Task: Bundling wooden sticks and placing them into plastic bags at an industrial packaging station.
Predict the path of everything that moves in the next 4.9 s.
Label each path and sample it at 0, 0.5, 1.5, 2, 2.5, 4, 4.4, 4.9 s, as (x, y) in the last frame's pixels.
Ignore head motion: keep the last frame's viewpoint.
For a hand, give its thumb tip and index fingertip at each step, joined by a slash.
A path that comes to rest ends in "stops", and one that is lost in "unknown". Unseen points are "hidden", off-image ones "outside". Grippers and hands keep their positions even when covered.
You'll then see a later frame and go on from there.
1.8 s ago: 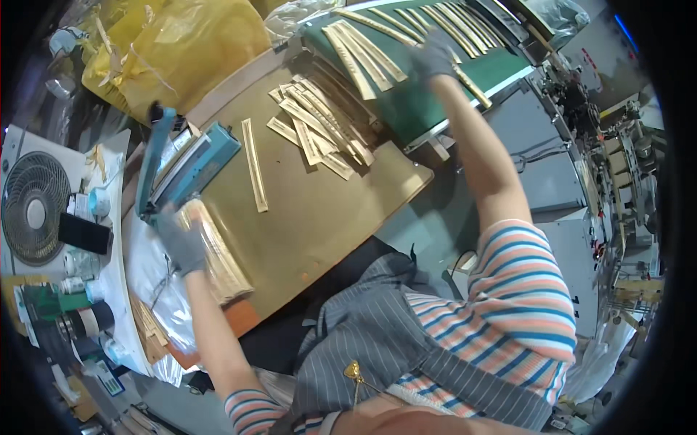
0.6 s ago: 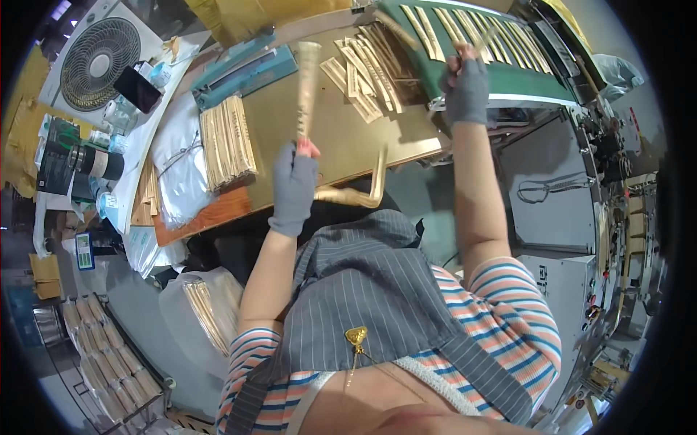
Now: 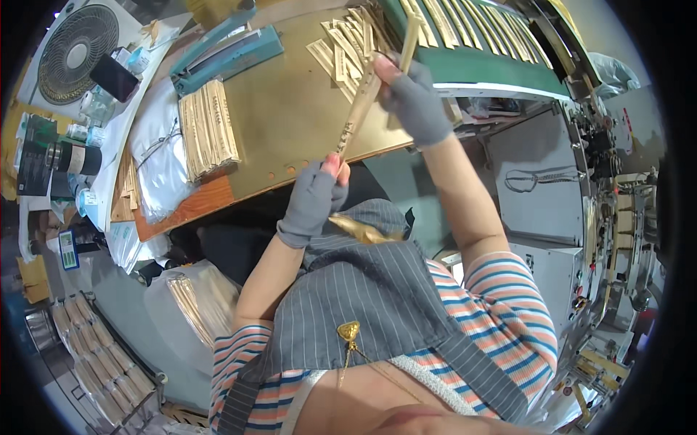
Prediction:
single paper-wrapped chopstick pair: (358, 111) (338, 113) (366, 109) (252, 99) (350, 87) (282, 66) (199, 102) (159, 17)
crumpled paper wrapper strip: (365, 231) (351, 235) (384, 189) (297, 169) (360, 187) (335, 176) (360, 153) outside
loose wooden chopstick pair: (409, 46) (372, 22) (382, 98) hidden hidden hidden hidden hidden
left hand: (334, 156)/(340, 183) (309, 165)/(317, 193) (358, 123)/(360, 134) (242, 113)/(251, 118) (336, 101)/(342, 122) (282, 82)/(288, 109) (242, 96)/(273, 106) (178, 4)/(210, 0)
right hand: (380, 68)/(378, 84) (354, 54)/(346, 56) (388, 117)/(389, 114) (584, 223)/(589, 225) (512, 170)/(512, 157) (587, 225)/(588, 220) (368, 217)/(365, 180) (250, 15)/(244, 5)

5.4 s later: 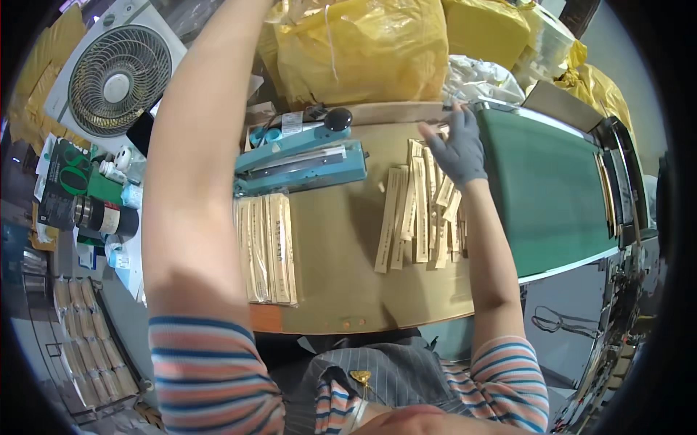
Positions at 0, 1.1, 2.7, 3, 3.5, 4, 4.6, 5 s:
bundle of paper-wrapped chopsticks: (423, 207) (424, 197) (323, 370) (318, 367) (327, 372) (344, 362) (352, 341) (378, 359)
single paper-wrapped chopstick pair: hidden hidden hidden hidden (171, 245) (311, 350) (319, 340) (350, 348)
small clear plastic bag: hidden hidden hidden hidden hidden hidden (219, 260) (330, 279)
left hand: outside (326, 22)/(313, 8) (181, 248)/(174, 250) (178, 249)/(171, 247) (174, 262)/(173, 264) (276, 343)/(279, 343) (225, 273)/(243, 281) (319, 253)/(318, 262)
right hand: (428, 128)/(457, 103) (444, 180)/(479, 160) (321, 306)/(325, 305) (316, 301)/(320, 301) (330, 307)/(332, 304) (318, 313)/(305, 306) (330, 303)/(317, 281) (369, 312)/(352, 288)

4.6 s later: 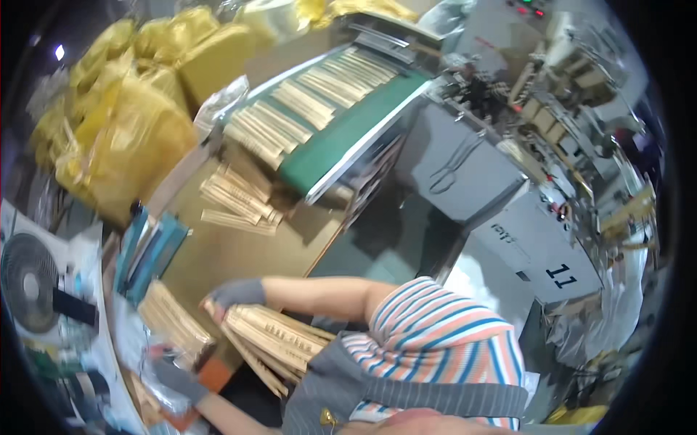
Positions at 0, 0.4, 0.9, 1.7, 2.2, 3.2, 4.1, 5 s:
bundle of paper-wrapped chopsticks: (278, 337) (294, 329) (292, 332) (195, 267) (199, 301) (188, 289) (178, 295) (178, 302)
single paper-wrapped chopstick pair: (248, 353) (260, 337) hidden hidden hidden hidden hidden hidden
small clear plastic bag: (147, 348) (206, 303) (273, 323) (188, 260) (193, 295) (185, 286) (178, 295) (178, 302)
bundle of paper-wrapped chopsticks: (240, 199) (240, 199) (240, 199) (240, 199) (240, 199) (240, 199) (240, 199) (218, 228)
left hand: (158, 356)/(172, 353) (181, 291)/(191, 299) (305, 358)/(303, 369) (137, 275)/(140, 263) (173, 282)/(169, 276) (154, 274)/(159, 273) (200, 275)/(190, 271) (211, 217)/(211, 221)
right hand: (221, 319)/(208, 315) (233, 298)/(215, 294) (307, 332)/(311, 326) (190, 191)/(189, 189) (153, 253)/(163, 240) (150, 216)/(157, 206) (194, 64)/(205, 61) (213, 210)/(210, 211)

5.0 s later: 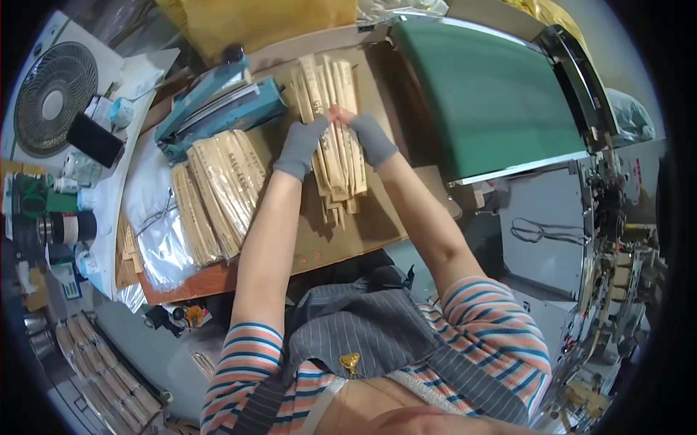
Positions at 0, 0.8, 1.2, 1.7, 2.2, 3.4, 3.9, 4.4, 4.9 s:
bundle of paper-wrapped chopsticks: (332, 136) (326, 285) (311, 297) (353, 295) (337, 252) hidden hidden hidden hidden
small clear plastic bag: hidden hidden (158, 244) (256, 245) (319, 237) hidden hidden hidden hidden
large clear sack of chopstick packs: (202, 364) (202, 364) (202, 364) (202, 364) (202, 364) (287, 431) (281, 426) (266, 421) (287, 431)
orange and black handheld bag stitcher: (176, 318) (176, 318) (176, 318) (176, 318) (176, 318) (176, 318) (176, 318) (182, 322) (191, 413)
left hand: (327, 115)/(319, 116) (302, 266)/(296, 236) (145, 244)/(152, 244) (233, 228)/(248, 235) (346, 303)/(331, 309) outside (266, 405)/(264, 408) (263, 403)/(264, 405) (227, 402)/(220, 403)
right hand: (339, 113)/(330, 109) (287, 246)/(274, 247) (268, 253)/(252, 243) (324, 227)/(298, 218) (359, 267)/(353, 247) (222, 405)/(222, 409) (209, 392)/(209, 387) (184, 330)/(185, 325) (199, 414)/(197, 409)

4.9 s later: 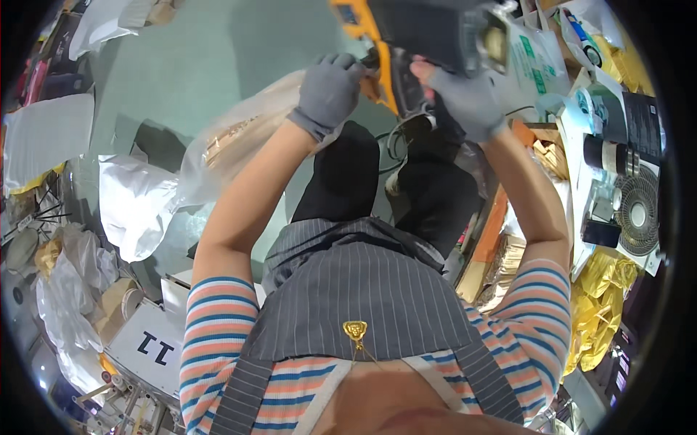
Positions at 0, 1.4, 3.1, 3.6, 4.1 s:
large clear sack of chopstick packs: (245, 141) (234, 219) (295, 80) (303, 83) (305, 104)
orange and black handheld bag stitcher: (419, 46) (248, 208) (413, 5) (439, 18) (439, 18)
left hand: (355, 83)/(362, 70) (255, 249)/(254, 242) (299, 103)/(248, 78) (288, 115)/(259, 82) (270, 100)/(235, 76)
right hand: (420, 70)/(420, 67) (254, 216)/(260, 206) outside (417, 40)/(418, 42) (547, 98)/(554, 91)

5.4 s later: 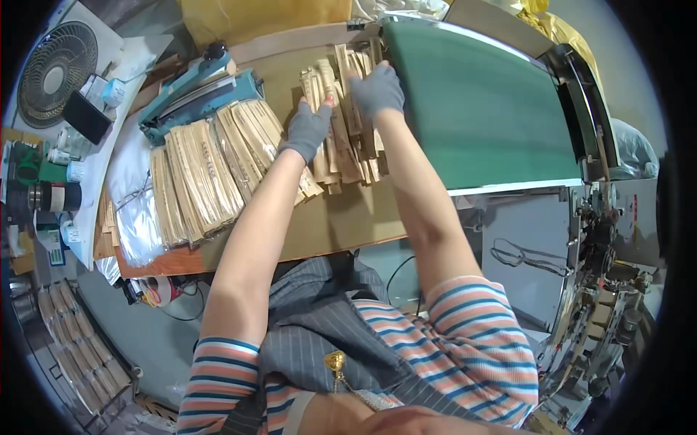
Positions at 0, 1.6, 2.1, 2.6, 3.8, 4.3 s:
large clear sack of chopstick packs: hidden (204, 401) (204, 401) (204, 401) (247, 391) (200, 425)
bundle of paper-wrapped chopsticks: (343, 120) (250, 278) (265, 275) (279, 305) hidden hidden
small clear plastic bag: hidden (148, 226) (194, 231) (201, 245) hidden hidden
left hand: (332, 97)/(301, 102) (145, 229)/(145, 230) (157, 233)/(170, 229) (227, 283)/(228, 284) (286, 404)/(302, 398) outside
right hand: (352, 71)/(387, 67) (215, 234)/(210, 229) (226, 225)/(216, 213) (213, 254)/(197, 232) (214, 391)/(211, 382) (169, 400)/(170, 390)

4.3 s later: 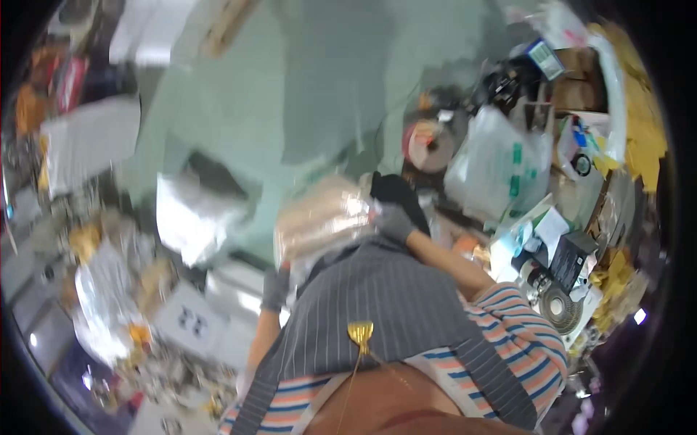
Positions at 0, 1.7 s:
left hand: (288, 258)/(286, 276) outside

